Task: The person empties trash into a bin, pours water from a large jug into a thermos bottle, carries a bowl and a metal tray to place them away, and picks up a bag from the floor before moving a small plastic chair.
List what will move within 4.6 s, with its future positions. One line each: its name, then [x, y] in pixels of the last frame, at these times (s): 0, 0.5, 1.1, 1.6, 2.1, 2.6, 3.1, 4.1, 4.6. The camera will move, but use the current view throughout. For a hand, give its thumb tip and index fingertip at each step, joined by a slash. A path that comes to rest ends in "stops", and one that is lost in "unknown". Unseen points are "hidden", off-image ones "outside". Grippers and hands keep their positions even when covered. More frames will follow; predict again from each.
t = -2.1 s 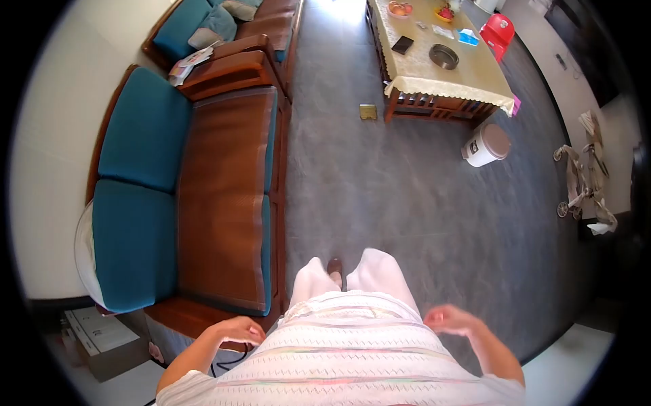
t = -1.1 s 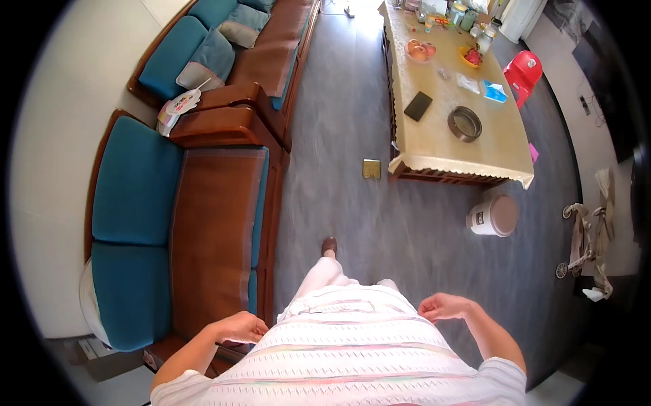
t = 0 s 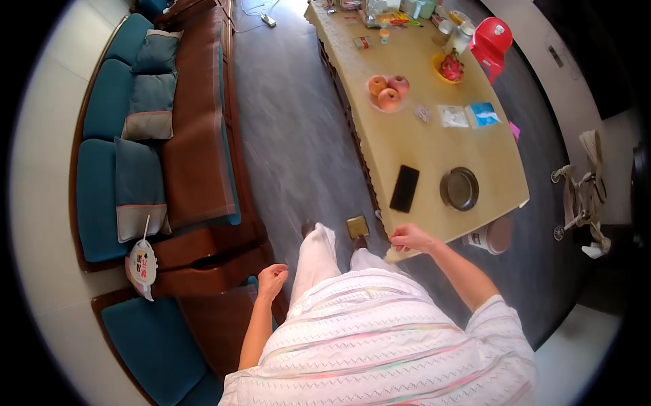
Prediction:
pink bowl of apples: [388, 92] [388, 92] [388, 92] [388, 90] [396, 81] [413, 55] stops
small white packet with red print: [422, 113] [422, 113] [422, 113] [422, 113] [422, 113] [424, 113] [420, 120] [429, 97] [429, 97]
left hand: [285, 271]/[286, 268] [261, 141]/[263, 141] [319, 83]/[321, 85] [365, 85]/[370, 85] [379, 76]/[385, 77] [396, 54]/[397, 53] [383, 67]/[385, 71] [355, 46]/[359, 50] [303, 6]/[310, 8]
right hand: [391, 240]/[391, 242] [372, 168]/[372, 171] [390, 126]/[388, 129] [412, 115]/[412, 120] [416, 109]/[414, 113] [432, 112]/[432, 116] [420, 119]/[426, 129] [397, 98]/[398, 102] [330, 44]/[333, 49]

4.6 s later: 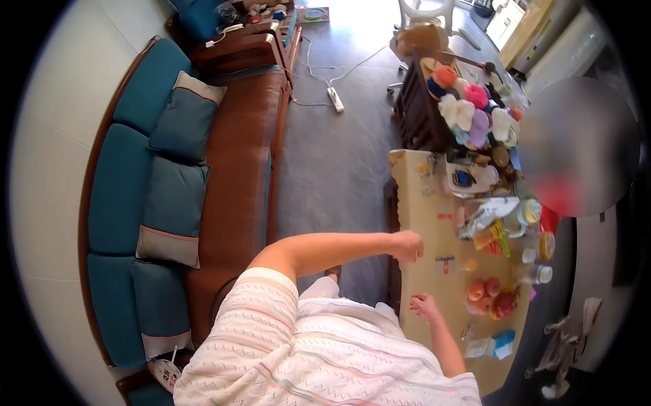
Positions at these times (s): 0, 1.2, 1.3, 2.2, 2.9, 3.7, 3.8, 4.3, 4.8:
left hand: [409, 259]/[415, 257] [367, 148]/[369, 151] [370, 157]/[372, 161] [357, 391]/[357, 388] outside outside outside outside [520, 395]/[520, 393]
right hand: [412, 299]/[411, 298] [389, 216]/[387, 219] [377, 240]/[375, 242] [322, 405]/[321, 402] outside outside outside outside outside

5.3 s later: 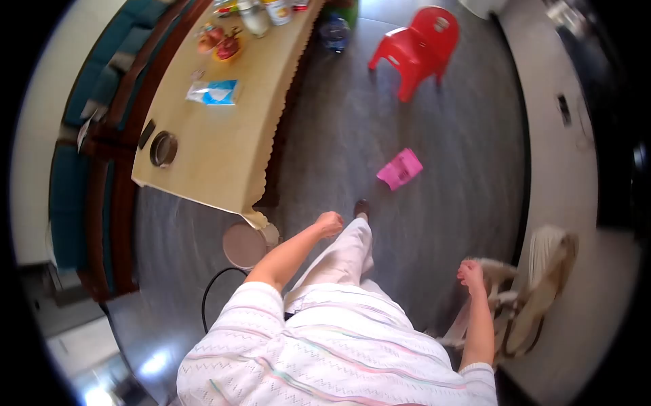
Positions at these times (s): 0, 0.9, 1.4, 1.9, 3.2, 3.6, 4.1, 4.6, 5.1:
small red plastic chair: [417, 49] [417, 49] [417, 49] [417, 49] [417, 49] [417, 49] [419, 50] [416, 48] [405, 60]
left hand: [339, 229]/[341, 224] [389, 179]/[382, 174] [389, 178]/[382, 176] [392, 176]/[392, 174] [305, 189]/[305, 189] [333, 157]/[330, 159] [386, 121]/[381, 125] [399, 119]/[395, 126] [408, 178]/[399, 180]
right hand: [462, 267]/[461, 264] [464, 206]/[462, 201] [468, 196]/[467, 193] [461, 199]/[459, 196] [452, 162]/[452, 164] [465, 63]/[465, 62] [445, 17]/[448, 15] [444, 16]/[440, 17] [432, 31]/[427, 30]

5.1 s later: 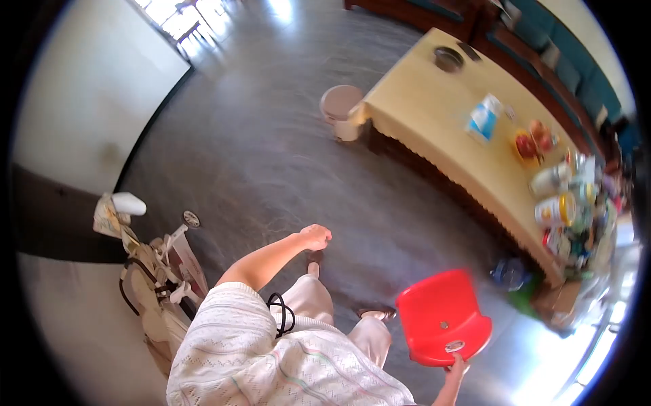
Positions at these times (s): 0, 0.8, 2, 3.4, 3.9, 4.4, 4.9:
small red plastic chair: [444, 320] [250, 168] [197, 127] [198, 40] [195, 46] stops
left hand: [324, 243]/[328, 238] [219, 159]/[220, 150] [169, 96]/[168, 102] [181, 32]/[179, 35] [177, 40]/[176, 42] [176, 42]/[175, 44] [180, 29]/[179, 30]
right hand: [455, 353]/[460, 350] [239, 129]/[233, 117] [287, 12]/[287, 13] outside [221, 2]/[223, 2] [218, 2]/[220, 3] [218, 5]/[219, 7]

